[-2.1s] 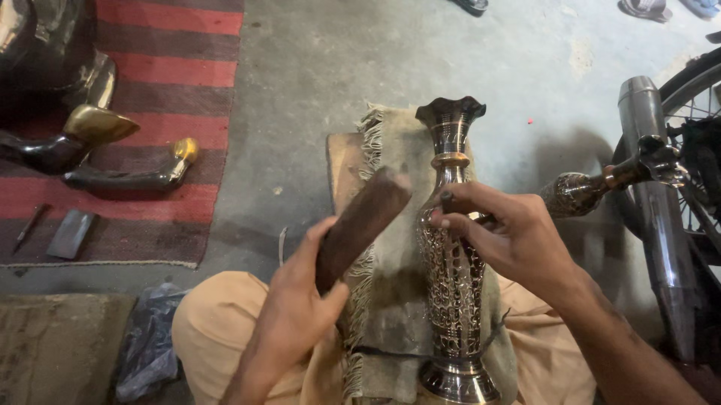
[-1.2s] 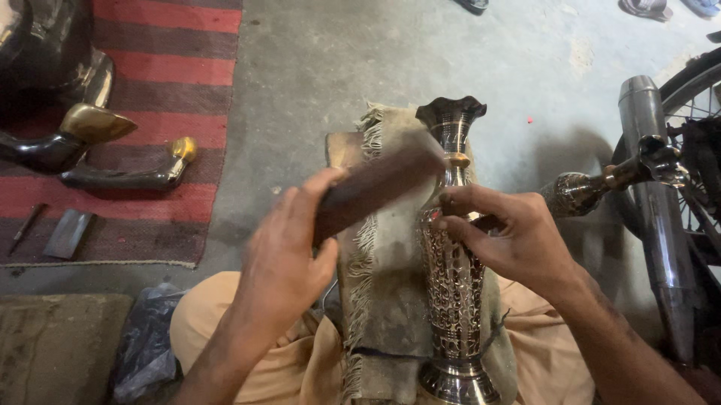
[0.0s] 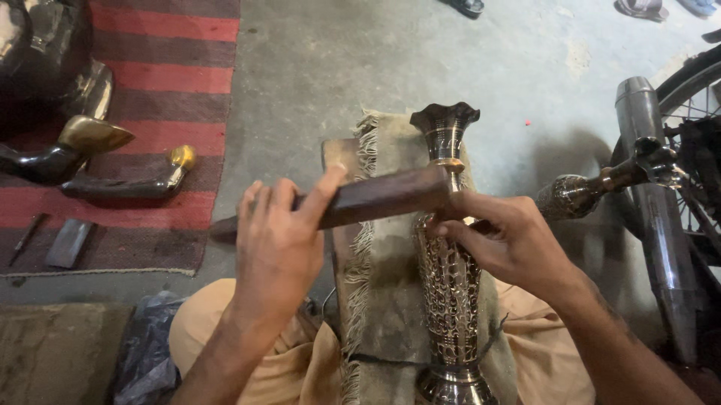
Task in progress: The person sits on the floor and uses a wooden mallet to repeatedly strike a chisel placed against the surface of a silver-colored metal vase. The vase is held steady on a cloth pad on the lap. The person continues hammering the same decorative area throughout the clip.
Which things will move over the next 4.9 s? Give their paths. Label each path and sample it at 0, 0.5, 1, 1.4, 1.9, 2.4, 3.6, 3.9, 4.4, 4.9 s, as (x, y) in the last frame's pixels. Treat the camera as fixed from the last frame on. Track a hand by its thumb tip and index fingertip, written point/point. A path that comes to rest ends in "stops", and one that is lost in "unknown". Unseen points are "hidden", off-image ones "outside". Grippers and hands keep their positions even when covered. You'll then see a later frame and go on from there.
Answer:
dark wooden mallet: (336, 206) (323, 201) (314, 292) (304, 329) (304, 329) (304, 329) (392, 228) (432, 235) (424, 228) (417, 214)
small metal chisel: (478, 206) (512, 195) (548, 183) (540, 230) (548, 247) (509, 246) (463, 234) stops
left hand: (318, 221)/(338, 165) (306, 214)/(333, 159) (306, 322)/(314, 265) (366, 352)/(408, 314) outside/(452, 395) outside/(500, 402) (374, 281)/(356, 206) (369, 257)/(423, 190) (372, 256)/(407, 186) (361, 249)/(409, 185)
right hand: (448, 229)/(431, 202) (442, 221)/(431, 189) (540, 186)/(534, 171) (537, 234)/(534, 217) (541, 251)/(538, 233) (505, 257)/(497, 230) (462, 251)/(457, 225) (458, 250)/(453, 236) (457, 250)/(453, 237) (463, 248)/(455, 226)

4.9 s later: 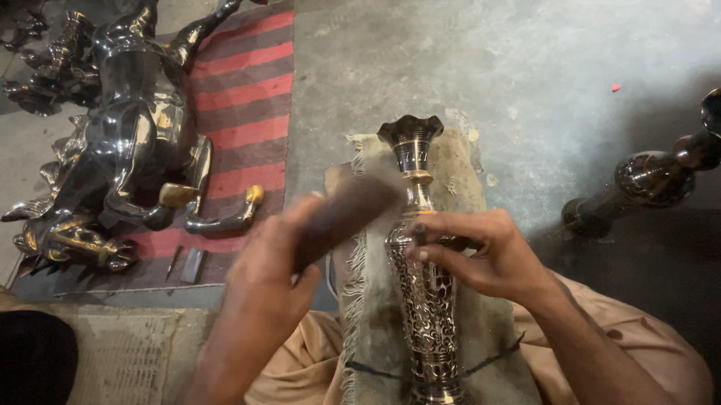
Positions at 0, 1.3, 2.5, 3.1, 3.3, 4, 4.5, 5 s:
dark wooden mallet: (329, 227) (297, 246) (334, 260) (327, 236) (322, 234) (316, 247) (327, 233) (303, 255)
small metal chisel: (419, 237) (420, 221) hidden (421, 247) (423, 246) (426, 241) (427, 238) (424, 242)
left hand: (303, 261)/(320, 203) (287, 272)/(296, 212) (311, 287)/(318, 227) (307, 275)/(315, 220) (310, 275)/(317, 215) (304, 262)/(315, 210) (313, 265)/(316, 202) (293, 279)/(302, 225)
right hand: (424, 252)/(411, 231) (424, 235)/(410, 216) (430, 267)/(419, 252) (428, 264)/(416, 245) (429, 265)/(415, 242) (427, 263)/(414, 250) (425, 253)/(415, 235) (430, 244)/(418, 234)

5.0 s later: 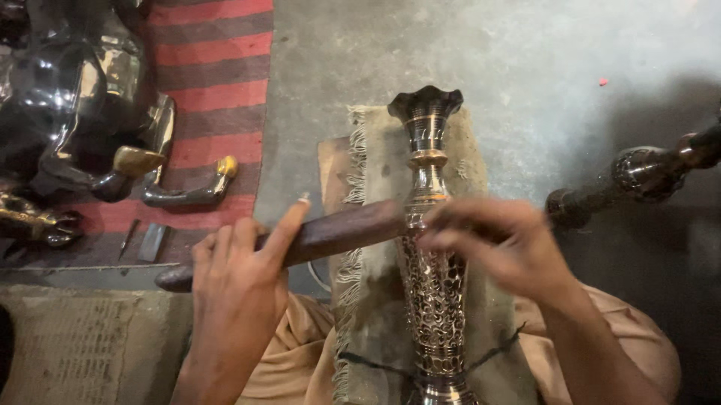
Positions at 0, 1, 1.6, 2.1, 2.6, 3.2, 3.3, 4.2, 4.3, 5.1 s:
dark wooden mallet: (293, 244) (325, 258) (317, 256) (318, 243) (323, 242) (316, 228) (317, 244) (314, 250) (310, 245) (308, 324)
small metal chisel: (436, 234) (427, 244) (428, 245) (429, 246) (426, 246) (427, 242) (425, 242) (407, 245) (405, 245) (529, 264)
left hand: (278, 269)/(292, 208) (316, 296)/(299, 234) (302, 275)/(314, 214) (308, 272)/(297, 210) (302, 266)/(309, 209) (298, 264)/(314, 203) (300, 262)/(312, 199) (297, 270)/(300, 206) (299, 270)/(289, 204) (329, 339)/(324, 287)
right hand: (440, 236)/(429, 224) (430, 265)/(418, 239) (431, 265)/(422, 254) (433, 262)/(420, 244) (435, 265)/(421, 251) (433, 260)/(418, 244) (431, 259)/(420, 250) (424, 259)/(410, 242) (419, 260)/(399, 243) (525, 267)/(528, 245)

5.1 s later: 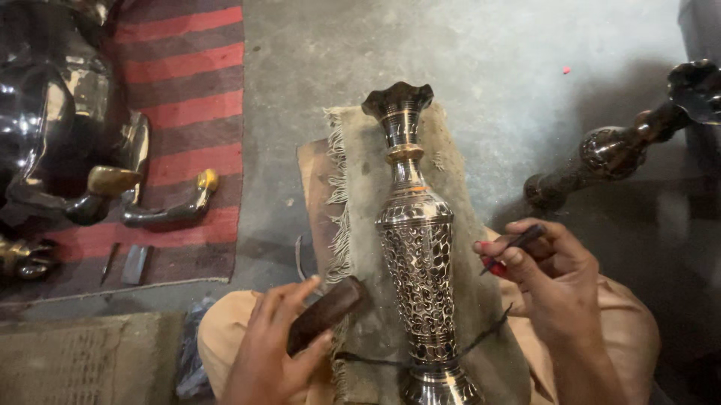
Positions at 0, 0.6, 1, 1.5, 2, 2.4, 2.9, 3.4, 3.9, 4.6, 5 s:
dark wooden mallet: (304, 328) (292, 339) (286, 337) (303, 291) (276, 257) (314, 259) (294, 255) (302, 249) (318, 241) (332, 237) (299, 240)
small metal chisel: (513, 247) (483, 270) (428, 258) (419, 262) hidden hidden hidden hidden hidden (436, 256) (433, 256)
engraved metal vase: (417, 250) (416, 251) (415, 267) stops
left hand: (327, 341)/(317, 290) outside (343, 323)/(335, 300) (290, 334)/(286, 275) (252, 262)/(293, 217) (280, 287)/(286, 216) (274, 266)/(289, 216) (272, 251)/(290, 208) (281, 255)/(291, 206) (307, 285)/(295, 224) (274, 245)/(303, 197)
right hand: (509, 251)/(510, 230) (479, 275)/(484, 253) (417, 274)/(418, 239) (412, 272)/(413, 246) (419, 273)/(419, 250) (423, 274)/(429, 251) (427, 272)/(430, 254) (425, 272)/(421, 250) (414, 274)/(410, 259) (423, 272)/(423, 244) (427, 278)/(419, 254)

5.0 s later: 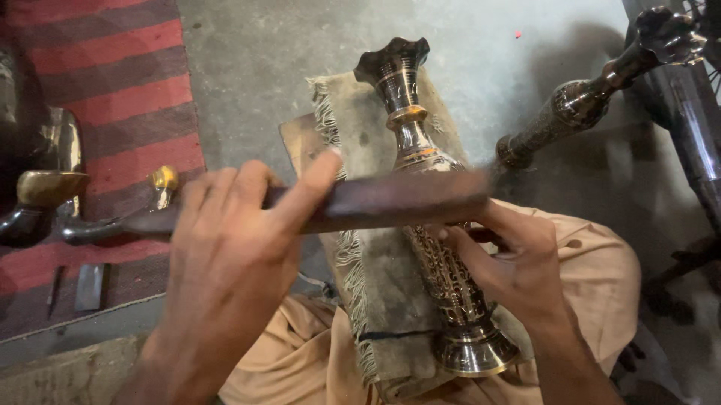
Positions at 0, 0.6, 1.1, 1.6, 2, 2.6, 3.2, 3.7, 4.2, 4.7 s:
dark wooden mallet: (321, 207) (356, 187) (331, 206) (331, 203) (320, 201) (320, 209) (356, 199) (351, 186) (333, 191) (358, 183)
left hand: (296, 216)/(333, 152) (319, 239)/(326, 162) (313, 222)/(327, 154) (302, 211)/(330, 151) (302, 211)/(332, 153) (300, 230)/(328, 169) (328, 241)/(328, 172) (316, 215)/(339, 139) (314, 205)/(349, 145) (325, 212)/(356, 139)
right hand: (450, 232)/(441, 209) (444, 226)/(444, 199) (444, 222)/(438, 204) (446, 226)/(439, 204) (449, 224)/(439, 203) (445, 229)/(445, 194) (448, 224)/(442, 190) (448, 224)/(442, 195) (447, 221)/(437, 199) (446, 218)/(437, 208)

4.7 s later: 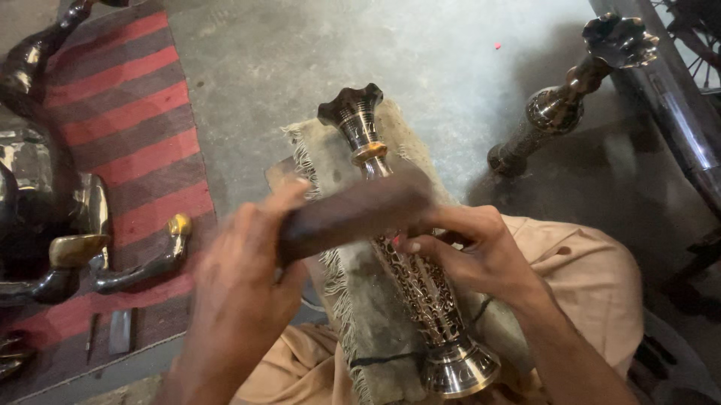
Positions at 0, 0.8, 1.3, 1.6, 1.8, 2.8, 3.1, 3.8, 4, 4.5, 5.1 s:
dark wooden mallet: (315, 225) (292, 240) (333, 222) (331, 208) (252, 233) (294, 275) (273, 242) (301, 232) (300, 233) (314, 240) (312, 224)
small metal chisel: hidden hidden (426, 232) (427, 234) (457, 213) (397, 222) stops
left hand: (292, 253)/(305, 189) (275, 265)/(293, 206) (306, 275)/(302, 208) (281, 235)/(318, 173) (252, 247)/(277, 189) (306, 317)/(275, 267) (300, 289)/(260, 235) (297, 273)/(270, 209) (298, 274)/(271, 211) (287, 276)/(294, 214) (302, 266)/(284, 200)
right hand: (415, 243)/(404, 234) (417, 247)/(401, 224) (422, 248)/(414, 221) (419, 250)/(415, 228) (450, 223)/(443, 213) (408, 242)/(388, 220) stops

